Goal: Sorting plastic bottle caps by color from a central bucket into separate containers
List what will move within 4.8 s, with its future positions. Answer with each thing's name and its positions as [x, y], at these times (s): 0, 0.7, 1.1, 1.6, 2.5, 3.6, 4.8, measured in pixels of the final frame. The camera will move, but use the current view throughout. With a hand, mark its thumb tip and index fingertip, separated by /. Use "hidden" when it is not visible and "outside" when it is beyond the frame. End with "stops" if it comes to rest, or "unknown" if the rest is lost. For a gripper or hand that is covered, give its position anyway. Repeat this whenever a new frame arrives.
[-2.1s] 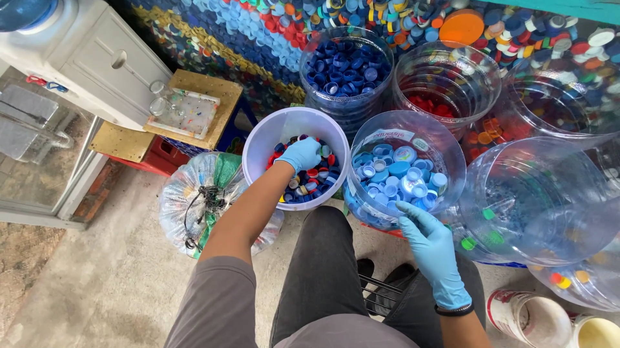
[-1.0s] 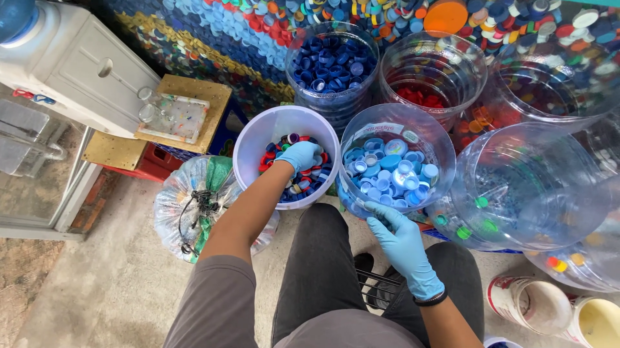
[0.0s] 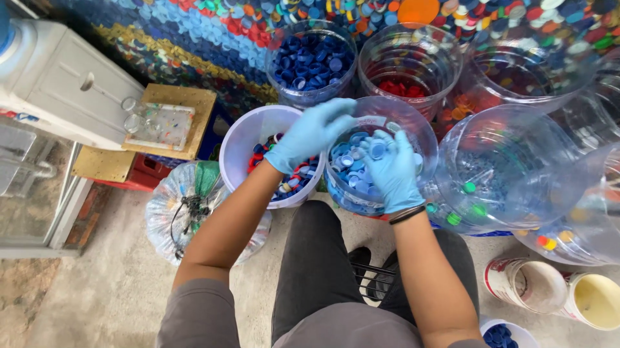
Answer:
handful of dark blue bottle caps: hidden hidden hidden hidden hidden [280, 149] [302, 134]
left hand: [351, 123]/[357, 103] [314, 184]/[310, 163] [308, 166]/[309, 163] [315, 151]/[314, 157] [315, 157]/[314, 159] [280, 129]/[282, 137] [296, 115]/[304, 118]
right hand: [401, 128]/[380, 133] [398, 151]/[393, 140] [398, 153]/[387, 144] [398, 155]/[386, 147] [394, 157]/[382, 149] [279, 141]/[280, 128] [379, 147]/[379, 133]

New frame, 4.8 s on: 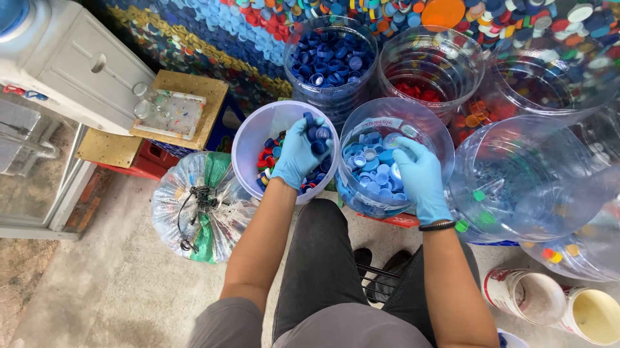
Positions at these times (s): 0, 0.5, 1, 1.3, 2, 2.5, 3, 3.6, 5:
handful of dark blue bottle caps: [318, 135] [320, 58] hidden hidden hidden hidden hidden hidden hidden
handful of dark blue bottle caps: hidden hidden hidden hidden hidden hidden [297, 128] [322, 51] hidden
left hand: [313, 116]/[322, 119] [305, 44]/[311, 44] [297, 50]/[307, 63] [323, 165]/[325, 145] [319, 161]/[326, 153] [326, 168]/[330, 161] [312, 122]/[312, 122] [327, 49]/[314, 36] [314, 164]/[313, 157]
right hand: [396, 154]/[396, 140] [423, 151]/[416, 142] [426, 153]/[417, 144] [423, 153]/[415, 147] [423, 155]/[414, 147] [421, 155]/[411, 148] [423, 156]/[413, 149] stops

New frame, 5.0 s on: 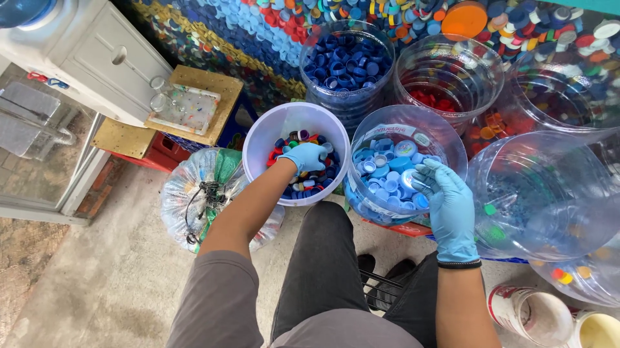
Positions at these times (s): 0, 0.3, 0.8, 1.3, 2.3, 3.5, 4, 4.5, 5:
handful of dark blue bottle caps: hidden hidden hidden hidden hidden [306, 163] [326, 107] hidden hidden
left hand: [325, 165]/[324, 158] [320, 142]/[317, 139] [340, 46]/[329, 38] [311, 173]/[319, 160] [317, 189]/[315, 166] [308, 165]/[311, 172] [329, 108]/[329, 116] [348, 73]/[342, 72] [308, 109]/[302, 114]
right hand: [437, 167]/[426, 160] [438, 168]/[427, 161] [442, 172]/[431, 161] [440, 169]/[429, 161] [437, 165]/[426, 159] [303, 168]/[301, 149] [337, 158]/[346, 131] [390, 194]/[395, 173] [398, 195]/[400, 176]

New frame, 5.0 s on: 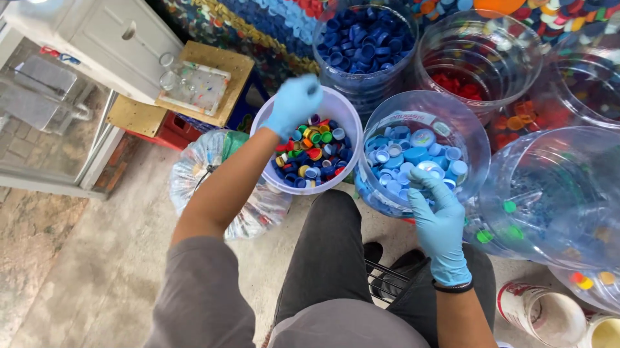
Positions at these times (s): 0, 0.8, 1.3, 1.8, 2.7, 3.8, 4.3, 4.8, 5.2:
handful of dark blue bottle caps: hidden hidden [305, 134] [329, 148] [386, 37] hidden hidden hidden hidden
handful of dark blue bottle caps: hidden hidden hidden hidden hidden hidden hidden [324, 133] [351, 87]
left hand: [319, 94]/[313, 99] [307, 164]/[311, 156] [313, 137]/[318, 129] [336, 161]/[344, 130] [314, 165]/[309, 139] [305, 179]/[303, 168] [305, 167]/[311, 159] [328, 121]/[331, 115] [304, 108]/[306, 98]
right hand: [411, 191]/[413, 170] [395, 193]/[395, 174] [370, 188]/[369, 170] [346, 120]/[329, 122] outside/[399, 22] [334, 107]/[331, 94] [313, 129]/[315, 121] [333, 105]/[320, 112] [361, 62]/[348, 68]

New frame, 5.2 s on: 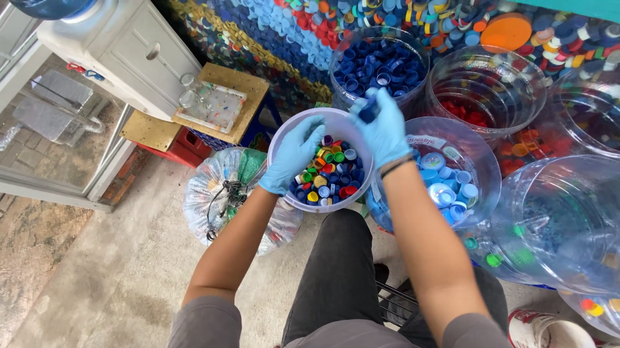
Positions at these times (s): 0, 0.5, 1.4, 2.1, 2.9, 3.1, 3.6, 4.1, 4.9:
handful of dark blue bottle caps: hidden hidden [334, 145] [346, 131] hidden hidden hidden hidden hidden
handful of dark blue bottle caps: hidden hidden hidden hidden hidden hidden hidden [345, 158] [330, 149]
left hand: [324, 128]/[326, 118] [345, 187]/[342, 171] [342, 153]/[342, 151] [350, 142]/[338, 104] [350, 173]/[361, 160] [356, 175]/[361, 158] [364, 179]/[362, 167] [351, 166]/[351, 161] [338, 155]/[340, 149]
right hand: [378, 87]/[365, 92] [426, 41]/[411, 49] [334, 121]/[340, 130] [362, 104]/[348, 112] [411, 45]/[406, 47] [405, 68]/[398, 61] [421, 120]/[408, 109] [410, 139]/[400, 130] [343, 156]/[341, 138]

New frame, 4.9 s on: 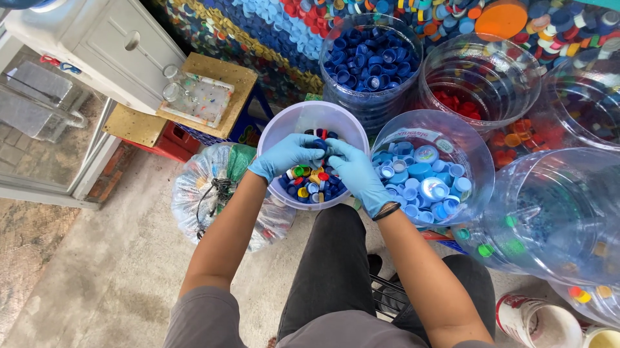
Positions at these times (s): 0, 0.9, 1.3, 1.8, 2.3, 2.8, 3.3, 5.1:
handful of dark blue bottle caps: [320, 147] [371, 74] hidden hidden hidden hidden hidden hidden
left hand: [328, 154]/[330, 147] [300, 132]/[293, 113] [325, 163]/[334, 153] [348, 164]/[344, 155] [354, 168]/[350, 161] [348, 181]/[349, 176] [330, 155]/[329, 160] [299, 191]/[295, 186]
right hand: [333, 154]/[331, 135] [364, 70]/[369, 63] [403, 29]/[392, 44] [383, 74]/[379, 64] [397, 125]/[387, 111] [385, 145]/[376, 134] [328, 146]/[334, 132] [390, 72]/[391, 68]

